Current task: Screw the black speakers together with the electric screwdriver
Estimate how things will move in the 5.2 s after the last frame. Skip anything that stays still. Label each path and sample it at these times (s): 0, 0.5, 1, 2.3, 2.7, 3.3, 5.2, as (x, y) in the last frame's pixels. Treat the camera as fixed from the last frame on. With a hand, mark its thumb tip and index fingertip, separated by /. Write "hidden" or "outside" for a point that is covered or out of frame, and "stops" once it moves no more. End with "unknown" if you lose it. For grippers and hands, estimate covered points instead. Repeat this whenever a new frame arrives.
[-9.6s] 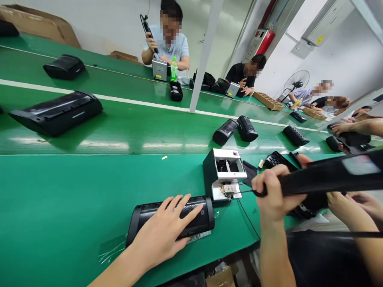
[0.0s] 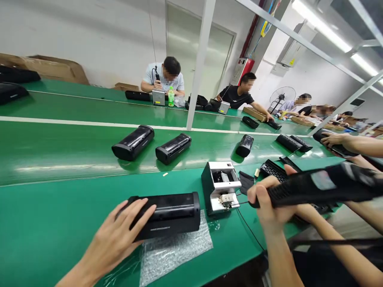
black electric screwdriver: hidden (279, 182) (252, 178) hidden hidden (243, 182) (283, 175)
black speaker: (160, 215) (175, 233) (176, 246) (177, 248) (176, 247) (173, 246) (171, 246)
left hand: (145, 226)/(154, 207) (166, 250)/(178, 213) (156, 278)/(182, 228) (170, 279)/(184, 229) (171, 268)/(180, 227) (139, 241)/(149, 227) (137, 234)/(149, 218)

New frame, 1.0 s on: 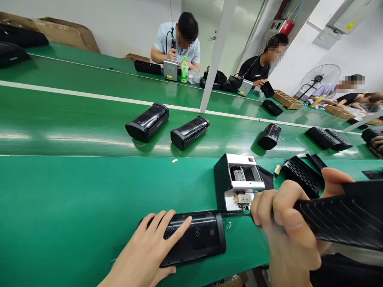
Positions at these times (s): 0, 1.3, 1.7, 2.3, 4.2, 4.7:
black electric screwdriver: (335, 214) hidden hidden (316, 220) (371, 203) (324, 250)
left hand: (161, 264)/(190, 221) (175, 268)/(192, 224) (176, 261)/(187, 223) (143, 233)/(155, 217) (141, 225)/(155, 207) (142, 227)/(158, 207)

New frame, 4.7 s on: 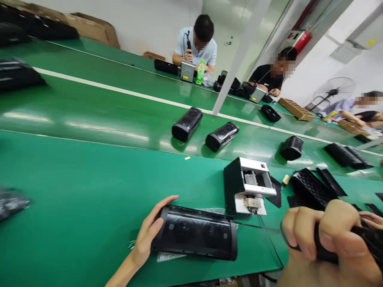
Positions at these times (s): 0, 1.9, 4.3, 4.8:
black electric screwdriver: (350, 246) hidden hidden (206, 173)
left hand: (162, 213)/(173, 198) (161, 210)/(171, 201) (167, 215)/(181, 199) (167, 213)/(176, 200)

